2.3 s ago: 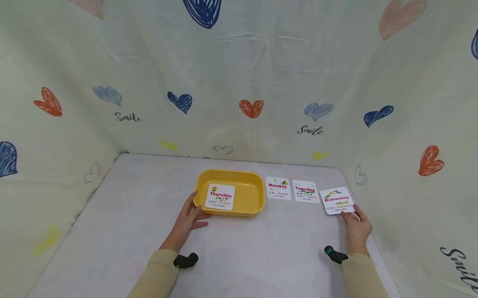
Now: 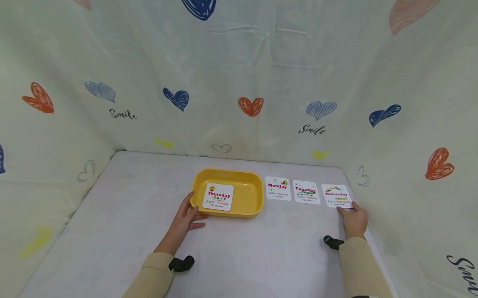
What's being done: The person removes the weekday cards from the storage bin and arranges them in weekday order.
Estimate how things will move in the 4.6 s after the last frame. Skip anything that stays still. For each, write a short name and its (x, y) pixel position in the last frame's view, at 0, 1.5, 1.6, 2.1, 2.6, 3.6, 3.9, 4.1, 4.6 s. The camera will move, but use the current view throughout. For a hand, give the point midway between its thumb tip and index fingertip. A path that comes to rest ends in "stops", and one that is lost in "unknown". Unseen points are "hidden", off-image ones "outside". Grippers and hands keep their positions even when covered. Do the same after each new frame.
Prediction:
right hand: (349, 208) (334, 204) (325, 201) (295, 196) (267, 194) (229, 191) (225, 193) stops

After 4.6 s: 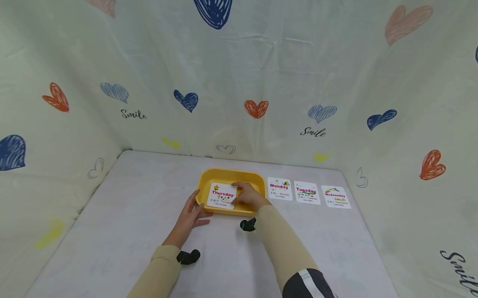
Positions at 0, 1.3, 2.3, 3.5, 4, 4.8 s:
Thursday flash card: (223, 195) (222, 194) (223, 193) (246, 190) (264, 199) (283, 212)
right hand: (229, 195) (230, 194) (232, 190) (257, 187) (275, 195) (294, 209)

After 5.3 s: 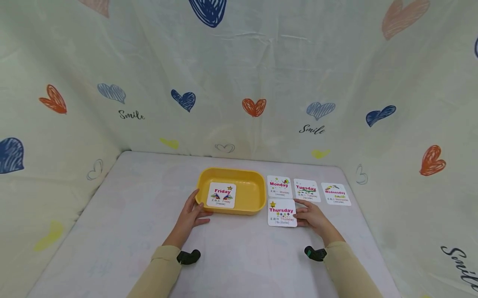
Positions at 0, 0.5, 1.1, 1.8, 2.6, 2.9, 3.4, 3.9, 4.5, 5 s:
right hand: (294, 209) (293, 211) (294, 212) (287, 200) (250, 192) (241, 191) (231, 194) stops

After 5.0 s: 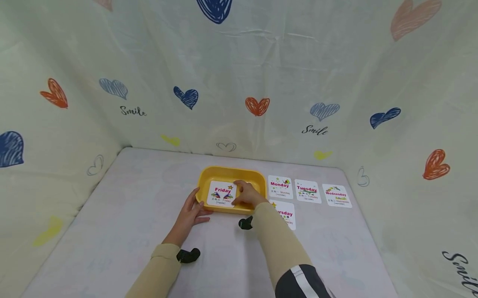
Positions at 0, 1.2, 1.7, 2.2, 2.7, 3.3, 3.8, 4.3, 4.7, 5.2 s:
Friday flash card: (222, 194) (223, 192) (223, 192) (224, 193) (231, 186) (248, 181) (264, 188) (279, 199) (288, 205) (301, 214)
right hand: (229, 194) (232, 192) (233, 191) (233, 188) (241, 180) (259, 175) (274, 180) (289, 191) (299, 199) (311, 209)

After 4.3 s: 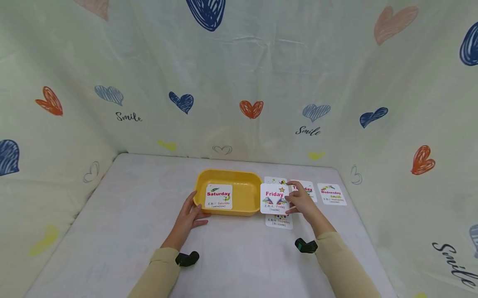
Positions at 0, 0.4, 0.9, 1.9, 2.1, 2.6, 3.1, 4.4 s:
Friday flash card: (275, 199) (284, 205) (298, 213) (309, 217) stops
right hand: (285, 191) (295, 198) (307, 208) (314, 216) (314, 217) (314, 218) (314, 219) (277, 205)

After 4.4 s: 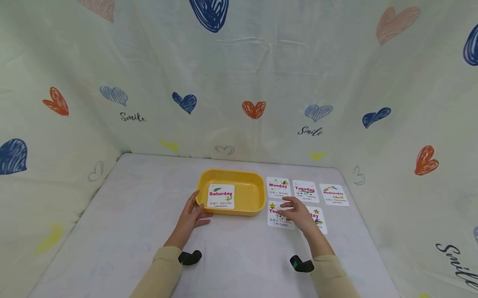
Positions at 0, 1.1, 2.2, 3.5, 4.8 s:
right hand: (280, 205) (237, 197) (228, 200) stops

